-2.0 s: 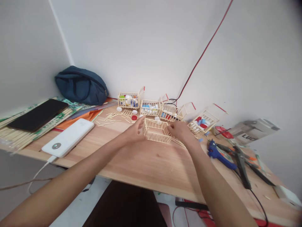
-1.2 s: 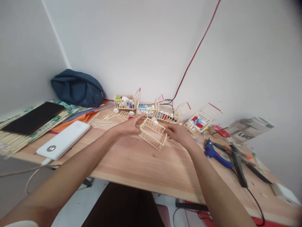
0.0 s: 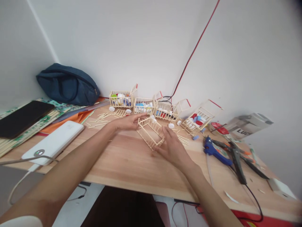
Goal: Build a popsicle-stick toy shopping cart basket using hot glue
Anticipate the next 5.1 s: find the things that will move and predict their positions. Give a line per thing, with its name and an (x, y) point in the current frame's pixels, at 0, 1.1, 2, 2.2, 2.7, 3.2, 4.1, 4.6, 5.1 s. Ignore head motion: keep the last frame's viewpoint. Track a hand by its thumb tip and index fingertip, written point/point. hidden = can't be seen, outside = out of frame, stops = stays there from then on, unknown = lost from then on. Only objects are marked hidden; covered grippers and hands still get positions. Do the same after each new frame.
left hand: (140, 130)/(150, 115) (141, 124)/(146, 122) (142, 124)/(147, 123) (142, 123)/(147, 123) (144, 124)/(148, 123) (142, 124)/(147, 121) (144, 123)/(148, 122) (145, 123)/(148, 121) (141, 123)/(146, 120)
right hand: (156, 146)/(160, 127) (154, 142)/(161, 126) (149, 142)/(153, 144) (149, 143)/(152, 142) (151, 142)/(143, 130) (173, 129)/(167, 123) (147, 138)/(141, 127) (148, 139)/(145, 125) (183, 130)/(182, 123)

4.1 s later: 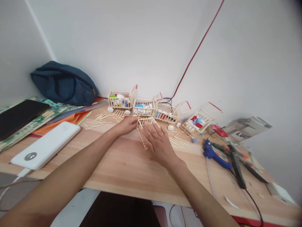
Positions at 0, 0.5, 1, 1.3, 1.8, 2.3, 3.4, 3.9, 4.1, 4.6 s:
toy stick cart with blue wheels: (196, 123) (196, 123) (196, 123) (197, 122) (208, 119) (219, 126) (233, 101) (229, 106) (227, 109) (220, 118)
left hand: (144, 124)/(148, 123) (145, 125)/(148, 122) (141, 125)/(146, 121) (140, 126)/(144, 123) (139, 125)/(144, 124) (137, 126)/(144, 124) stops
right hand: (146, 141)/(140, 129) (148, 142)/(145, 127) (184, 133)/(182, 125) (194, 128)/(193, 127) (211, 129)/(207, 125) (241, 140)/(227, 132) (246, 104)/(222, 102) (260, 112)/(241, 110) (259, 114)/(239, 113) (236, 123)/(225, 123)

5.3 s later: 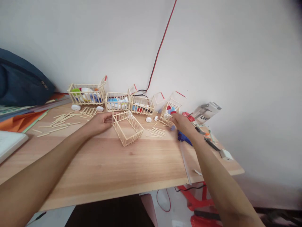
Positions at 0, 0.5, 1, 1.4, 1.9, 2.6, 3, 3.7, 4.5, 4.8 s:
wrapped pair of chopsticks: hidden hidden hidden hidden hidden hidden hidden hidden (84, 129) (78, 134)
left hand: (115, 125)/(122, 116) (114, 125)/(122, 118) (117, 123)/(123, 117) (117, 121)/(121, 118) (109, 120)/(115, 116) outside outside outside (101, 139)/(92, 137) (101, 140)/(90, 138)
right hand: (171, 119)/(171, 121) (170, 119)/(171, 115) (118, 134)/(118, 115) (109, 131)/(113, 115) (146, 130)/(144, 139) (145, 138)/(141, 139) (150, 135)/(146, 131) (148, 134)/(142, 135) (100, 175)/(102, 186) (109, 166)/(106, 182)

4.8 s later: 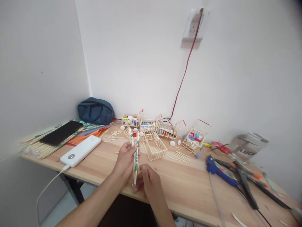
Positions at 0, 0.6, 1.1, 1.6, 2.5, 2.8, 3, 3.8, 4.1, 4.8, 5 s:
toy stick cart with blue wheels: (195, 139) (195, 139) (195, 139) (195, 139) (195, 139) (195, 139) (195, 139) (196, 138) (198, 138) (228, 120) (235, 114)
wooden chopstick: (136, 163) (153, 151) (143, 161) (161, 158) (186, 158) (178, 153) (188, 154) (146, 147) (140, 146) (136, 143) (135, 143)
wooden chopstick: (135, 163) (152, 151) (142, 161) (160, 157) (183, 156) (176, 153) (186, 153) (144, 147) (139, 146) (135, 143) (134, 143)
green-printed clear chopstick wrapper: (136, 161) (153, 152) (144, 165) (157, 163) (148, 153) (117, 120) (90, 127) hidden hidden hidden hidden
wrapped pair of chopsticks: (131, 139) (100, 109) (79, 136) (79, 136) (79, 136) (79, 136) (79, 136) hidden hidden hidden hidden
left hand: (142, 145)/(135, 143) (99, 113)/(95, 116) (147, 131)/(147, 137) (163, 162)/(159, 175) (143, 148)/(143, 154) (113, 120)/(114, 124) (118, 120)/(119, 117) (148, 142)/(148, 147) (142, 142)/(141, 146) (140, 142)/(139, 144) (139, 142)/(138, 143)
right hand: (142, 166)/(139, 178) (150, 171)/(146, 178) (142, 179)/(139, 190) (169, 177)/(162, 179) (179, 160)/(176, 172) (175, 158)/(174, 171) (184, 157)/(181, 167) (195, 144)/(196, 141) (208, 140)/(206, 144) (255, 116)/(241, 120) (261, 110)/(246, 114)

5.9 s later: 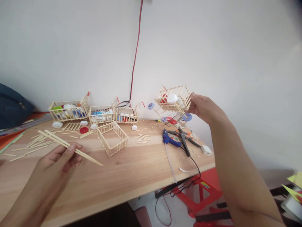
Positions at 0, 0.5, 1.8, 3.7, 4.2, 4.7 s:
toy stick cart with blue wheels: (173, 101) (169, 105) (153, 120) stops
wooden chopstick: (74, 149) (74, 149) (77, 150) hidden (93, 154) (114, 132)
wooden chopstick: (71, 149) (71, 149) (73, 151) hidden (86, 168) (109, 135)
right hand: (189, 93)/(184, 101) (180, 98)/(181, 106) (157, 120)/(157, 126) unknown

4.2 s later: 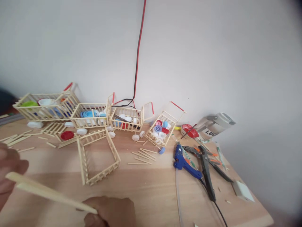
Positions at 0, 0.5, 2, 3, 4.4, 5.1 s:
wooden chopstick: (52, 193) (81, 169) hidden hidden (117, 177) (122, 198)
wooden chopstick: (54, 197) (86, 159) outside outside outside hidden
right hand: (77, 225)/(66, 217) (91, 210)/(80, 199) (141, 161)/(141, 154) (153, 180)/(150, 174) (123, 200)/(128, 208) (133, 224)/outside

